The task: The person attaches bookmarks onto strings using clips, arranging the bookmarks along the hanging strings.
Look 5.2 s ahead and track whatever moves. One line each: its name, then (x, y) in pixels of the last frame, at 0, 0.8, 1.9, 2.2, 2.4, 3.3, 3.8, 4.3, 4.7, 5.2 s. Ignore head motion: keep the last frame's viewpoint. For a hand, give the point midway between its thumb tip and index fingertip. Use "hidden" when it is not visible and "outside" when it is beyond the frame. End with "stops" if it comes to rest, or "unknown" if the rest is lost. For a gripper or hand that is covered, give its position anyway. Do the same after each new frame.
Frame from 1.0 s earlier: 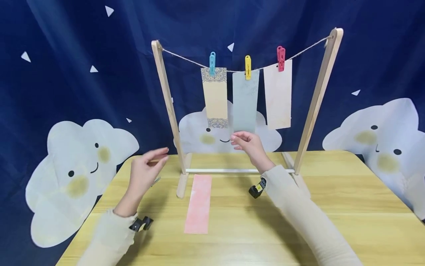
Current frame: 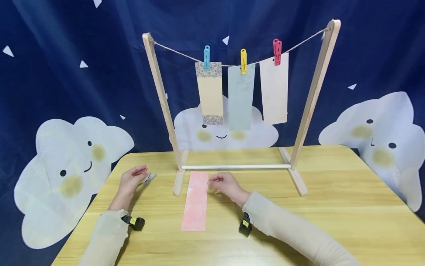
pink bookmark: (196, 200) (196, 197) (207, 196) (210, 196) (213, 199) (216, 182) (210, 161) (199, 147) (197, 139) (197, 126)
gray clothespin: (150, 179) (152, 176) (152, 176) (152, 175) (150, 175) (158, 166) (163, 149) (163, 121) (170, 101) (174, 77)
left hand: (144, 169) (150, 175) (151, 178) (150, 176) (150, 173) (155, 162) (161, 145) (162, 112) (168, 92) (174, 66)
right hand: (207, 184) (200, 202) (206, 198) (208, 195) (211, 194) (219, 176) (216, 159) (207, 147) (206, 139) (205, 125)

